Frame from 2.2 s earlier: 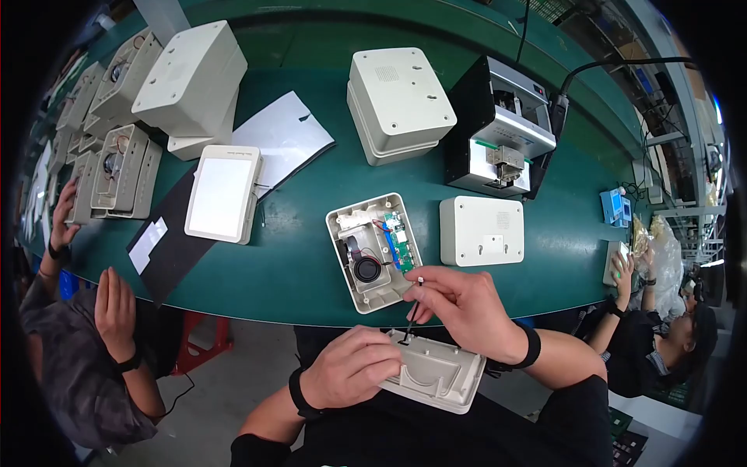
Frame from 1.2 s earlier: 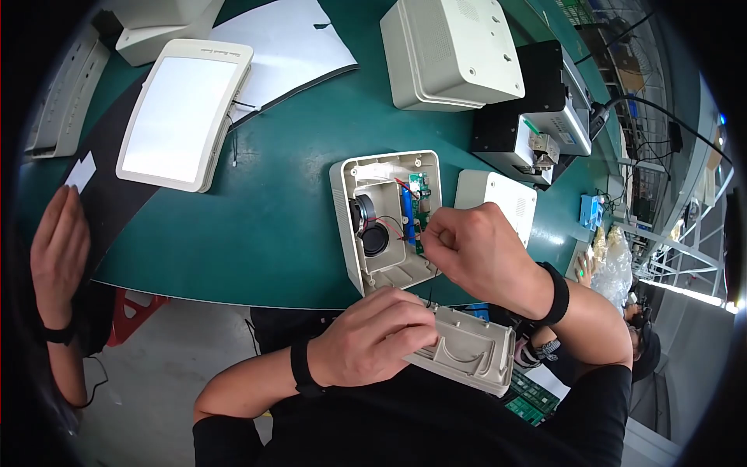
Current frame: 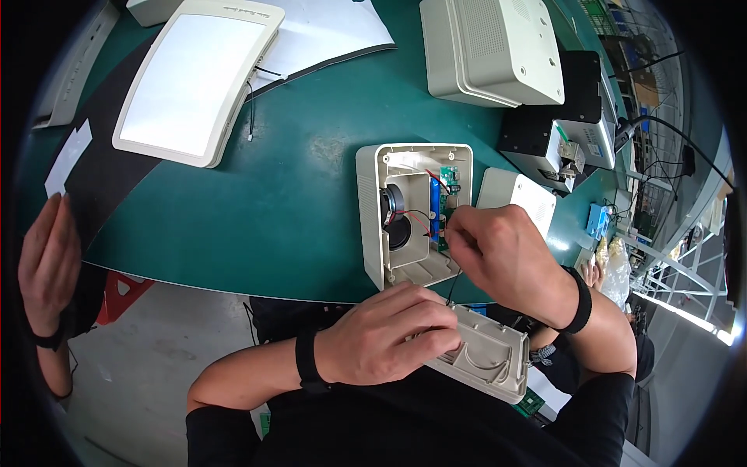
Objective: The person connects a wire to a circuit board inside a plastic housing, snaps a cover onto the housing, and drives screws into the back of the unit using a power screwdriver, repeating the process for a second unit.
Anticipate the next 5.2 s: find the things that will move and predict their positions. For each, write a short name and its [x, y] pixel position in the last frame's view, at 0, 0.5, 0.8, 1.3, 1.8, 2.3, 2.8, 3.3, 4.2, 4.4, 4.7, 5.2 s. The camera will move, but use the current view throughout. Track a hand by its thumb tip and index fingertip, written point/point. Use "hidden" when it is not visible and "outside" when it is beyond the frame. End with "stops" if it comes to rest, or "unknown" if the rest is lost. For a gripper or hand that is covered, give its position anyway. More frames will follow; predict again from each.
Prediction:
cream plastic housing with speaker and circuit board: [413, 215] [413, 215] [413, 215] [414, 199] [387, 185] [392, 196] stops
cream cover with white panel and wire: [473, 353] [471, 345] [465, 252] [498, 249] [493, 243] [485, 237] [445, 225] [435, 221] stops
left hand: [433, 337]/[453, 336] [439, 337]/[454, 327] [440, 285]/[423, 255] [426, 279]/[436, 234] [406, 279]/[412, 221] [468, 320]/[461, 268] [427, 290]/[429, 285] [420, 289]/[414, 285] [426, 291]/[415, 278] [427, 291]/[414, 278] [435, 289]/[414, 282] [412, 332]/[402, 307]
right hand: [457, 237]/[459, 235] [455, 228]/[457, 221] [489, 302]/[550, 207] [465, 307]/[527, 204] [458, 307]/[521, 189] [460, 320]/[506, 172] [446, 298]/[437, 171] [441, 293]/[423, 167] [443, 290]/[426, 165] [444, 290]/[426, 165] [446, 291]/[422, 164] [442, 289]/[409, 167]

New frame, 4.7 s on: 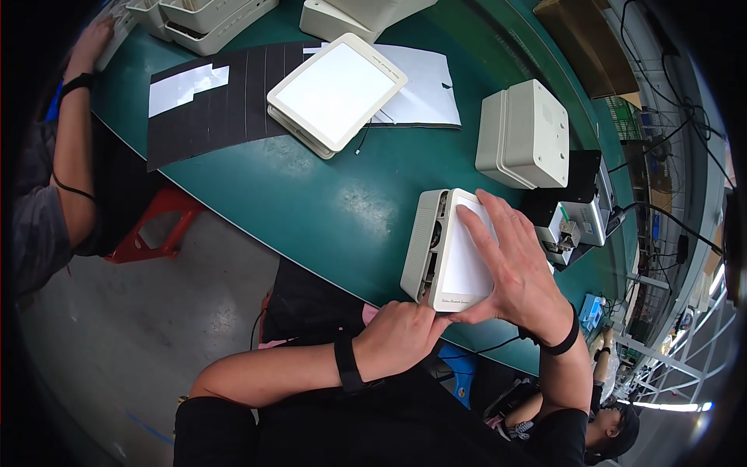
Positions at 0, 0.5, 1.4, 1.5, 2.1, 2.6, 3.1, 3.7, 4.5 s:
cream plastic housing with speaker and circuit board: [424, 246] [424, 246] [415, 240] [416, 252] [478, 208] [489, 193] [498, 200] stops
cream cover with white panel and wire: [465, 252] [463, 252] [435, 237] [437, 245] hidden hidden hidden hidden hidden
cream plastic housing with speaker and circuit board: [215, 12] [215, 12] [215, 12] [215, 12] [215, 12] [215, 12] outside outside [475, 278]
left hand: [446, 321]/[428, 314] [420, 352]/[417, 328] [406, 253]/[398, 203] [402, 255]/[400, 209] [365, 201]/[354, 145] [342, 148]/[292, 72] [230, 15]/[217, 1] [212, 59]/[214, 52] [370, 211]/[365, 147]
right hand: [457, 319]/[465, 209] [453, 319]/[455, 210] [436, 278]/[470, 243] [450, 278]/[482, 242] [449, 254]/[460, 216] [470, 233]/[479, 205] [423, 271]/[439, 238] [443, 271]/[475, 227] [458, 304]/[507, 270]

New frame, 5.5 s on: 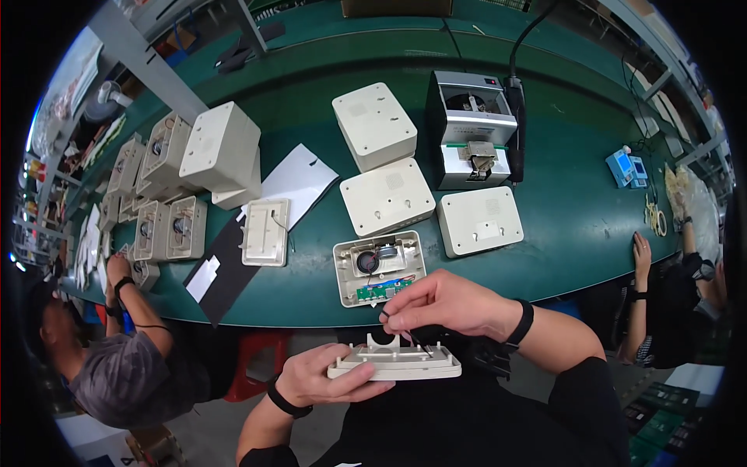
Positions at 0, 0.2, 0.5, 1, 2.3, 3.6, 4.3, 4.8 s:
cream cover with white panel and wire: [394, 363] [405, 364] [409, 353] [457, 353] [438, 352] [413, 374] [413, 358] [420, 352]
left hand: [365, 367]/[393, 394] [393, 370]/[390, 389] [385, 333]/[354, 291] [363, 319]/[363, 313] [414, 367]/[395, 352] [390, 380]/[387, 363] [391, 376]/[380, 354] [398, 372]/[388, 348]
right hand: [392, 314]/[381, 319] [409, 311]/[395, 314] [440, 317]/[421, 316] [463, 332]/[447, 335] [442, 294]/[438, 291] [447, 326]/[437, 329] [440, 305]/[428, 313] [448, 296]/[446, 295]

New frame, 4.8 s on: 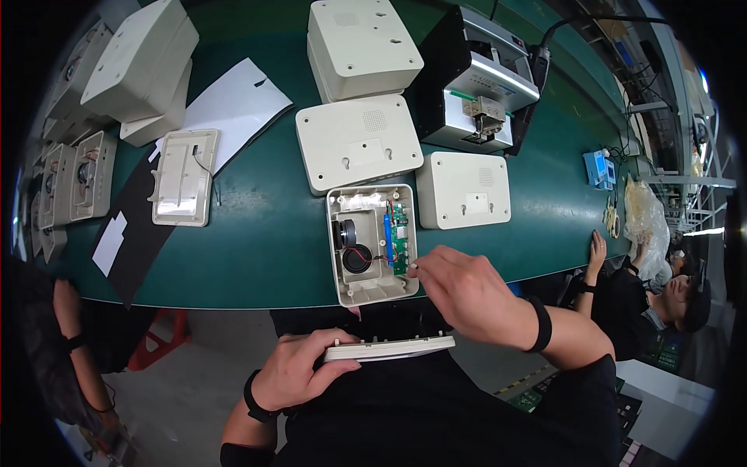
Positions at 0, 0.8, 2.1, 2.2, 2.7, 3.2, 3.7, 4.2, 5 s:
cream cover with white panel and wire: [390, 348] [399, 340] [389, 273] [399, 251] [421, 258] [400, 280] [439, 234] [402, 253] [392, 243]
left hand: [357, 366]/[345, 339] [363, 356]/[359, 331] [377, 299]/[353, 268] [403, 300]/[371, 265] [408, 278]/[385, 248] [399, 227]/[400, 210] [417, 302]/[416, 257] [390, 314]/[383, 303] [398, 312]/[388, 297]
right hand: [423, 277]/[419, 275] [413, 260]/[420, 265] [410, 326]/[428, 212] [409, 330]/[441, 201] [439, 317]/[454, 188] [450, 323]/[377, 252] [456, 312]/[436, 178] [435, 306]/[395, 213] unknown

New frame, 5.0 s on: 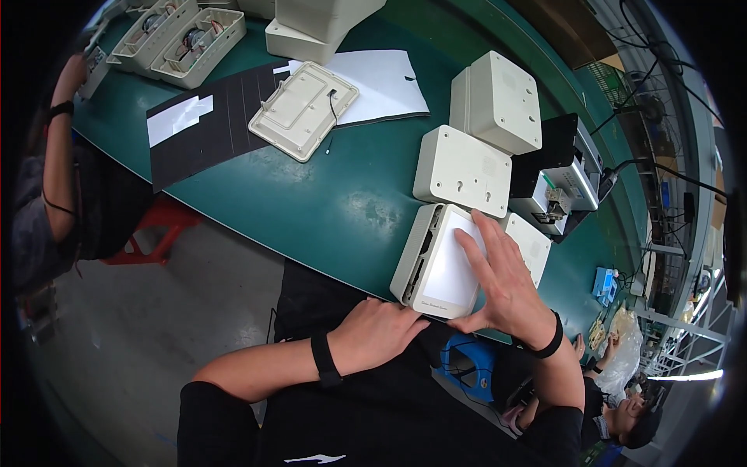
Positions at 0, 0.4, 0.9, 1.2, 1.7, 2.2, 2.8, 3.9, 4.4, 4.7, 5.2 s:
cream plastic housing with speaker and circuit board: [414, 257] [414, 257] [426, 258] [430, 261] [429, 266] [494, 169] [495, 163] stops
cream cover with white panel and wire: [452, 267] [450, 262] [444, 263] [440, 262] [426, 291] hidden hidden hidden hidden hidden hidden
cream plastic housing with speaker and circuit board: [200, 47] [200, 47] [200, 47] [200, 47] [200, 47] [200, 47] [200, 51] [408, 251] [443, 249] [436, 258] [408, 222]
cream cover with white panel and wire: [303, 110] [303, 110] [303, 110] [303, 110] [303, 110] [303, 110] [303, 110] [461, 371] [466, 363] [475, 362] [477, 338]
left hand: [420, 329]/[414, 312] [406, 353]/[415, 321] [425, 285]/[420, 229] [417, 286]/[421, 227] [406, 300]/[401, 243] [319, 149]/[290, 94] [196, 89]/[191, 80] [356, 284]/[366, 280] [404, 319]/[415, 300] [397, 326]/[418, 310] [408, 296]/[419, 280]

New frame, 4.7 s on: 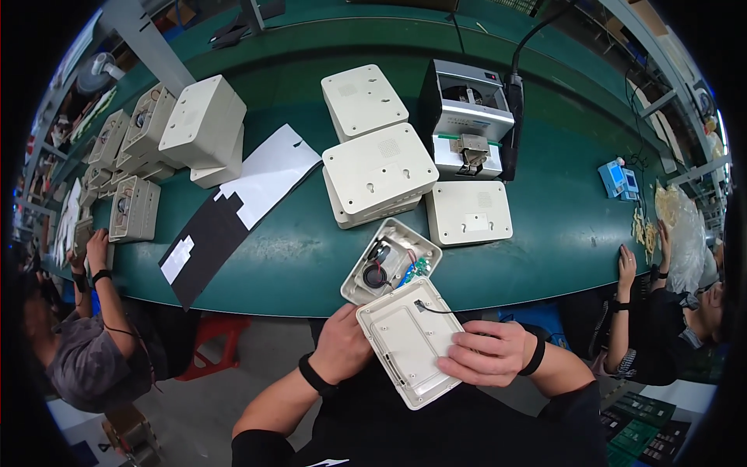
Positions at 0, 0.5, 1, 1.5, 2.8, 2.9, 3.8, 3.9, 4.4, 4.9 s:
cream plastic housing with speaker and circuit board: [391, 264] [374, 245] [372, 240] [375, 252] stops
cream cover with white panel and wire: [414, 342] [411, 321] [403, 324] [333, 312] [358, 339] [353, 330] [365, 320] [366, 321] [370, 320] [373, 278]
left hand: [390, 334]/[399, 314] [405, 304]/[412, 286] [384, 346]/[384, 292] [292, 331]/[366, 273] [353, 369]/[349, 325] [359, 363]/[350, 325] [384, 350]/[374, 331] [383, 348]/[376, 330] [383, 344]/[375, 324] [375, 263]/[373, 241]
right hand: [455, 362]/[438, 360] [446, 343]/[432, 341] [439, 345]/[423, 344] [427, 323]/[415, 321] [408, 279]/[396, 280] [410, 277]/[404, 279] [417, 265]/[426, 267] [418, 265]/[427, 267] [420, 264]/[427, 264] [417, 303]/[409, 236]

